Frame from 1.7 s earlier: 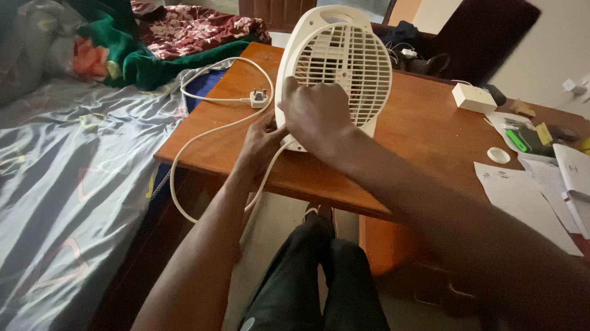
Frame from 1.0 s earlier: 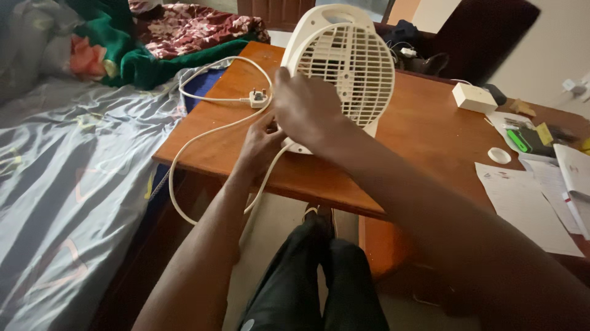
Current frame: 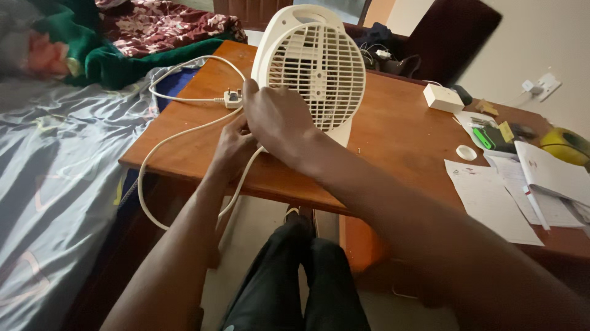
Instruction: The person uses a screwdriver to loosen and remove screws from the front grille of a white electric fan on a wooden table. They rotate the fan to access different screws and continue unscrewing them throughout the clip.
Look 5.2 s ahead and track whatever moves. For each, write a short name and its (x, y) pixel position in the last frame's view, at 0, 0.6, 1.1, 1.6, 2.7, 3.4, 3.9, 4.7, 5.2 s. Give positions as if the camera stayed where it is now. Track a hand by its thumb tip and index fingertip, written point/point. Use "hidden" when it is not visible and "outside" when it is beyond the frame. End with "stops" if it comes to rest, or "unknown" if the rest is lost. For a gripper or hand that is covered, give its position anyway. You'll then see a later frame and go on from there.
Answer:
right hand: (255, 107)/(261, 99) (262, 113)/(262, 91) (247, 107)/(254, 92) (254, 115)/(262, 104) (254, 118)/(248, 93) (258, 100)/(257, 80) (255, 92)/(257, 75) (238, 93)/(255, 96) (257, 129)/(253, 103)

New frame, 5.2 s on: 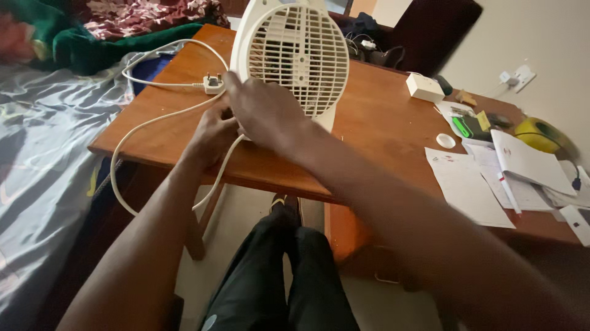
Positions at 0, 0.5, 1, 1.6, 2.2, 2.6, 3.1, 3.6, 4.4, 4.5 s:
right hand: (243, 113)/(238, 84) (234, 85)/(235, 75) (235, 69)/(263, 44) (239, 92)/(246, 82) (252, 78)/(257, 67) (237, 79)/(261, 97) (243, 85)/(248, 76) (245, 101)/(232, 71) (246, 102)/(239, 68) (242, 90)/(245, 72)

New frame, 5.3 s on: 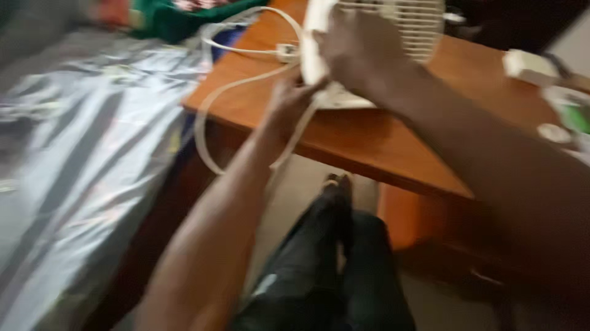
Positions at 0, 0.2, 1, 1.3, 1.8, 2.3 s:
right hand: (311, 36)/(333, 37) (319, 60)/(330, 32) (326, 53)/(340, 22) (330, 41)/(345, 28) (334, 50)/(337, 36) (325, 40)/(342, 17)

